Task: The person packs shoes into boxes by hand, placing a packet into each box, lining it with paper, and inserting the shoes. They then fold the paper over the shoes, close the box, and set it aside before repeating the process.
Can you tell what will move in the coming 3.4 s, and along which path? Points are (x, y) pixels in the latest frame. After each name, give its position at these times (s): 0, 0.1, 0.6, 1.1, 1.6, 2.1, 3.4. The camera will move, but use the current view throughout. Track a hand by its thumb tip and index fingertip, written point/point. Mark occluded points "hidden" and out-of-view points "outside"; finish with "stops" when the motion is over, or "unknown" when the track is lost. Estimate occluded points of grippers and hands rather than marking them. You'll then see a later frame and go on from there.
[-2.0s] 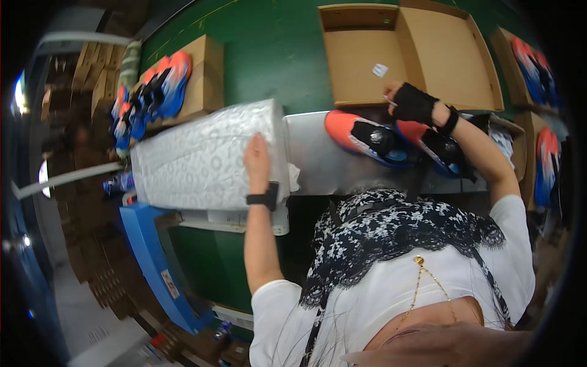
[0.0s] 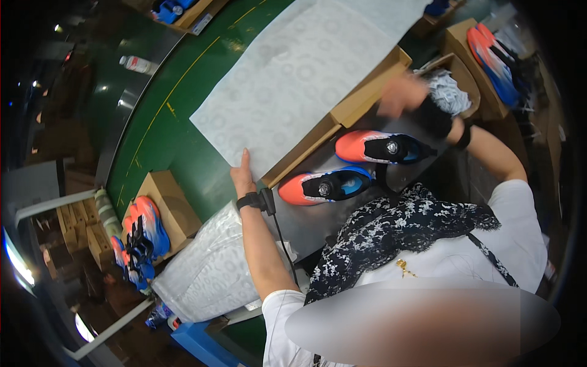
brown cardboard shoebox: (338, 112) (338, 112) (338, 112) (338, 112) (338, 112) (338, 112) (279, 112)
white patterned wrapping paper sheet: (298, 81) (305, 78) (312, 85) (300, 81) (314, 80) (315, 80) hidden
orange and blue sneaker: (325, 186) (325, 186) (337, 166) (295, 99) hidden hidden hidden
orange and blue sneaker: (382, 148) (382, 148) (382, 148) (382, 148) (396, 131) (357, 150) hidden
left hand: (246, 152)/(244, 152) (255, 145)/(255, 145) (243, 176)/(240, 173) (228, 155)/(225, 150) (319, 137)/(308, 137) (356, 180)/(346, 143) (254, 144)/(258, 144)
right hand: (394, 109)/(395, 100) (373, 181)/(375, 170) (356, 172)/(355, 169) (300, 107)/(306, 102) (394, 149)/(385, 121) (385, 164)/(360, 142) (335, 116)/(315, 106)

